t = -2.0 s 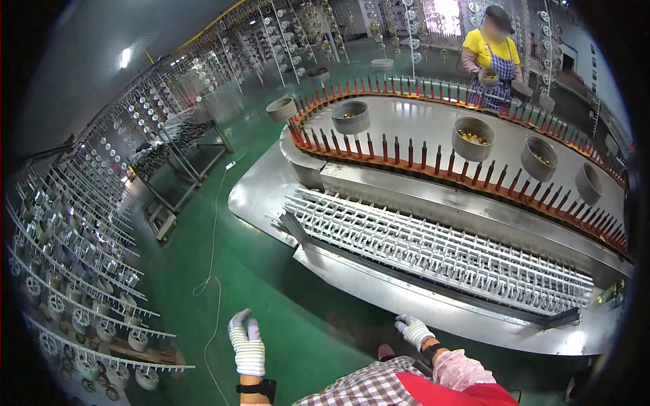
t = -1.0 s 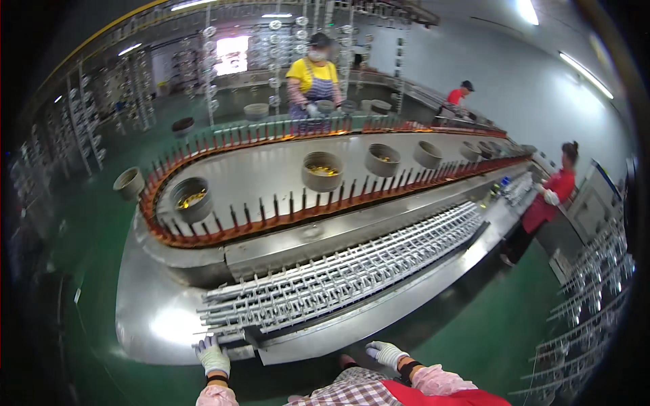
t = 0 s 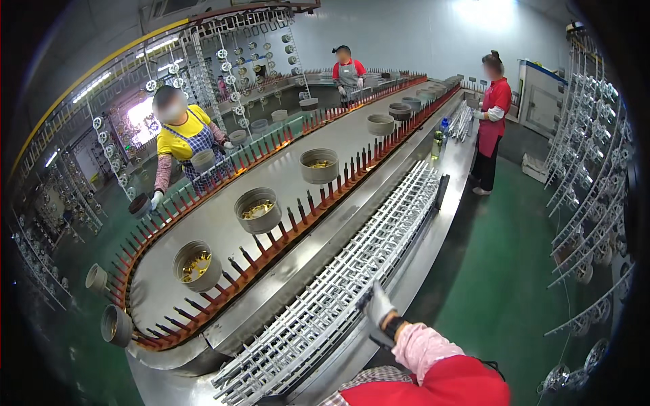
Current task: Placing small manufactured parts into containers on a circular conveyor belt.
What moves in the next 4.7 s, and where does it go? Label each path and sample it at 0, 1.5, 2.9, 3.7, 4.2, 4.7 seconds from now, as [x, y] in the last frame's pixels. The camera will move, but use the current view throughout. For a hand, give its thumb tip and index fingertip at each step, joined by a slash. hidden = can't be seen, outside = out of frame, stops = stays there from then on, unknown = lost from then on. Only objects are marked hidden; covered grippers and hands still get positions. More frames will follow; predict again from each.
grey bowl with gold clips: [258, 210] [258, 210] outside [333, 330] [348, 332] [360, 309]
dark brown bowl with gold clips: [400, 112] [400, 112] [400, 112] [400, 112] [400, 112] [342, 159]
long white pegged hanging rod: hidden [378, 296] [374, 300] [388, 291] [383, 282] [400, 276]
left hand: outside [222, 404]/[213, 395] [131, 401]/[134, 386] [344, 355]/[334, 345] [344, 355]/[332, 346] [355, 348]/[341, 343]
right hand: [372, 286]/[363, 288] [409, 241]/[414, 226] [394, 229]/[397, 233] [391, 234]/[396, 236] [377, 210]/[375, 209] [326, 196]/[323, 191]

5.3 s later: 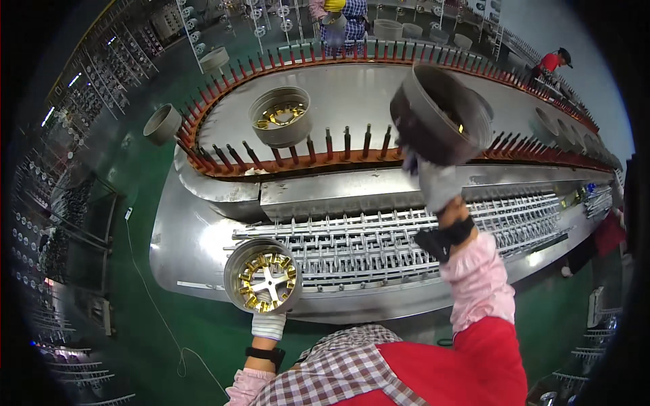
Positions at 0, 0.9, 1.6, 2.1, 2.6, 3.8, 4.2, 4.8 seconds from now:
grey bowl with gold clips: [263, 277] [271, 266] [262, 263] [271, 263] [275, 279] [263, 266] [321, 297] [420, 306]
dark brown bowl with gold clips: [441, 115] [370, 296] [360, 268] [364, 269] [373, 280] [364, 268] [462, 304] [521, 284]
grey bowl with gold clips: [565, 133] [565, 133] [565, 133] [531, 136] [526, 102] [496, 272] [507, 267] [521, 266]
long white pegged hanging rod: [371, 283] [408, 283] [408, 272] [417, 268] [428, 277] [444, 274] [476, 274] [472, 274]
left hand: [282, 296]/[280, 283] [285, 292]/[286, 287] [282, 282]/[279, 276] [289, 289]/[287, 286] [295, 300]/[290, 297] [283, 286]/[278, 285] [353, 319]/[334, 308] [454, 294]/[446, 287]
right hand: [417, 168]/[412, 161] [356, 282]/[360, 264] [428, 282]/[419, 270] [503, 153]/[507, 145] [497, 147]/[498, 130] [433, 275]/[434, 264] [437, 279]/[437, 268] [551, 186]/[545, 178]

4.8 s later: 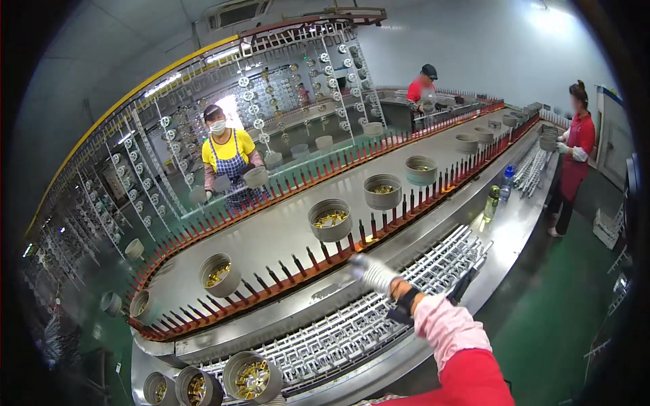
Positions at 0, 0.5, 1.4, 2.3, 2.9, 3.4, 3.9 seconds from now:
grey bowl with gold clips: [159, 390] [174, 393] [183, 386] [189, 386] [208, 380] [248, 368] [243, 372]
dark brown bowl with gold clips: [198, 389] [212, 396] [223, 382] [227, 378] [242, 376] [276, 367] [271, 368]
grey bowl with gold clips: [252, 379] [275, 375] [289, 362] [301, 363] [329, 344] [364, 319] [361, 322]
grey bowl with gold clips: [383, 191] [372, 203] [367, 319] [360, 331] [376, 321] [401, 301] [398, 302]
grey bowl with gold clips: [466, 143] [466, 143] [466, 143] [466, 143] [466, 143] [424, 181] [460, 186]
long white pegged hanging rod: [310, 380] [328, 378] [333, 367] [326, 365] [320, 371] [342, 363] [343, 364]
left hand: [283, 399]/[279, 394] [297, 399]/[293, 395] [306, 382]/[302, 374] [314, 378]/[296, 376] [364, 350]/[359, 341] [384, 346]/[381, 347] [384, 345]/[378, 341]
right hand: [352, 270]/[350, 264] [368, 230]/[369, 227] [359, 342]/[357, 335] [356, 349]/[355, 343] [416, 262]/[408, 256] [398, 212]/[397, 209] [433, 225]/[429, 225]

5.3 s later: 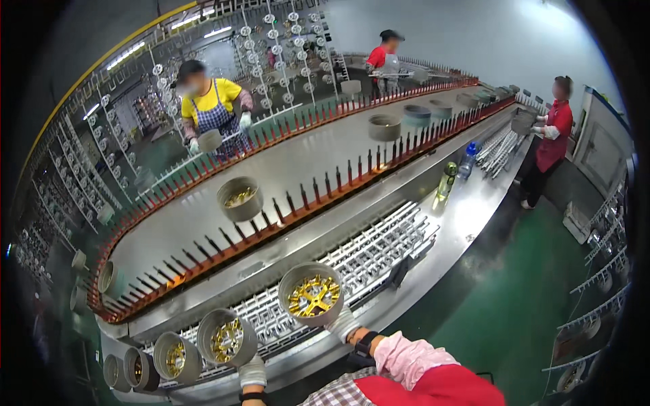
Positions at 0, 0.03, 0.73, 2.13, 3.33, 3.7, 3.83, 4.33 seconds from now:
grey bowl with gold clips: [116, 373] [115, 374] [132, 367] [150, 367] [159, 370] [153, 369] [137, 370] hidden
dark brown bowl with gold clips: [140, 369] [139, 371] [154, 366] [174, 369] [187, 362] [183, 357] [177, 358] hidden
grey bowl with gold clips: [177, 358] [176, 359] [188, 360] [209, 364] [229, 341] [233, 330] [240, 333] outside
grey bowl with gold clips: [226, 339] [226, 340] [233, 347] [256, 352] [285, 310] [300, 297] [311, 301] [342, 374]
grey bowl with gold clips: [311, 294] [310, 295] [322, 296] [348, 295] [376, 253] hidden hidden hidden
blue-green bowl with gold clips: [416, 115] [416, 115] [416, 115] [429, 145] [428, 213] hidden hidden hidden
long white pegged hanging rod: [203, 369] [202, 370] [211, 364] [237, 372] [274, 341] [282, 338] [282, 348] outside
left hand: [252, 354]/[251, 349] [252, 354]/[251, 349] [271, 355]/[271, 358] [289, 355]/[285, 356] [296, 339]/[290, 338] [253, 344]/[259, 335] [251, 356]/[265, 344] outside
right hand: [322, 314]/[318, 308] [322, 315]/[318, 309] [398, 199]/[396, 192] [419, 199]/[413, 196] [417, 251]/[416, 248] [413, 262]/[409, 258] [404, 280]/[400, 276] [384, 330]/[378, 328]

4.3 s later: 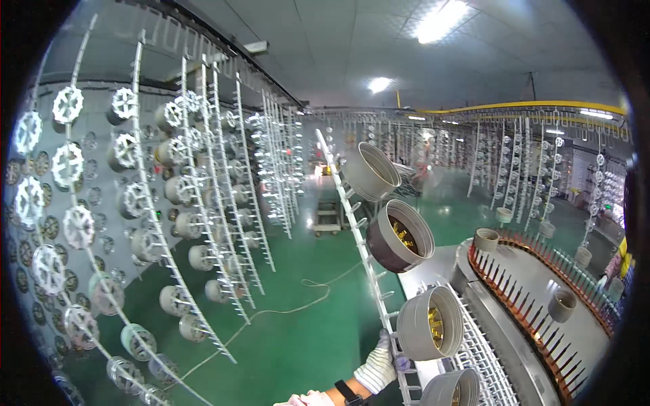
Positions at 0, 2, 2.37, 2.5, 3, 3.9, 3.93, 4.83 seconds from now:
grey bowl with gold clips: [371, 172] [170, 77] [170, 82] [165, 86] [154, 95] hidden hidden hidden
dark brown bowl with gold clips: [399, 236] [177, 132] [169, 137] [162, 142] [146, 145] hidden hidden hidden
grey bowl with gold clips: [430, 324] [190, 198] [177, 204] [169, 207] [152, 214] hidden hidden hidden
grey bowl with gold clips: [451, 392] [212, 256] [194, 258] [186, 260] [172, 265] hidden hidden hidden
grey bowl with gold clips: hidden [237, 310] [215, 307] [207, 306] [196, 302] hidden hidden hidden
blue-green bowl with gold clips: hidden [254, 338] [229, 338] [223, 337] [208, 330] hidden hidden hidden
long white pegged hanging rod: [387, 327] [162, 219] [153, 226] [148, 226] [140, 242] hidden hidden hidden
left hand: [384, 330]/[404, 341] [159, 204]/[166, 207] [153, 219]/[142, 212] [149, 221]/[138, 212] [135, 224]/[128, 218] [333, 264]/[337, 267] [341, 262]/[343, 265] [403, 264]/[408, 261]
right hand: outside outside outside outside [354, 395]/[356, 393] [373, 352]/[376, 353] [378, 349]/[381, 350] [403, 316]/[407, 323]

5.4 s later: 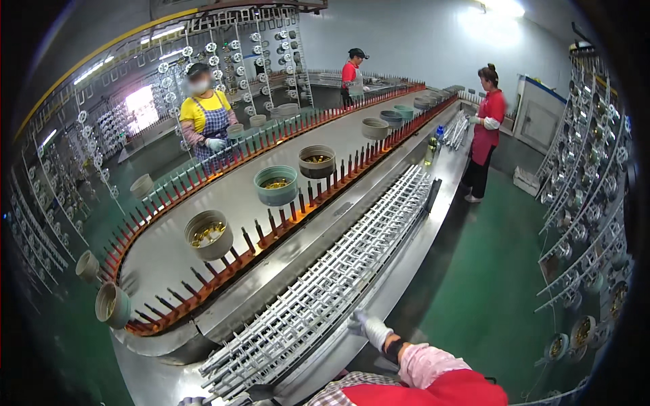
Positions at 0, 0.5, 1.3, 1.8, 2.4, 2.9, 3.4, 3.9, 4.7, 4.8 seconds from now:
green bowl with gold clips: [275, 185] [275, 185] [275, 185] [275, 185] [137, 271] [110, 357] [239, 368] [242, 372] [253, 368] [252, 358]
blue-grey bowl with gold clips: [391, 119] [391, 119] [391, 119] [391, 119] [391, 119] [391, 119] [391, 119] [391, 119] [239, 214] [241, 191]
long white pegged hanging rod: hidden hidden hidden [326, 322] [322, 319] [318, 335] [327, 323] [320, 326] [334, 325] [325, 326]
left hand: outside/[200, 399] outside outside [197, 368]/[190, 356] [168, 296]/[158, 291] [126, 354]/[135, 353] [276, 386]/[275, 381] [279, 381]/[276, 376] [278, 375]/[273, 373] [272, 380]/[268, 376]
right hand: [357, 312]/[351, 315] [369, 261]/[358, 268] [363, 275]/[352, 282] [342, 284]/[341, 271] [336, 282]/[332, 280] [337, 278]/[336, 277] [340, 276]/[345, 280] [323, 267]/[328, 264] [277, 224]/[278, 221] [262, 226]/[263, 224]

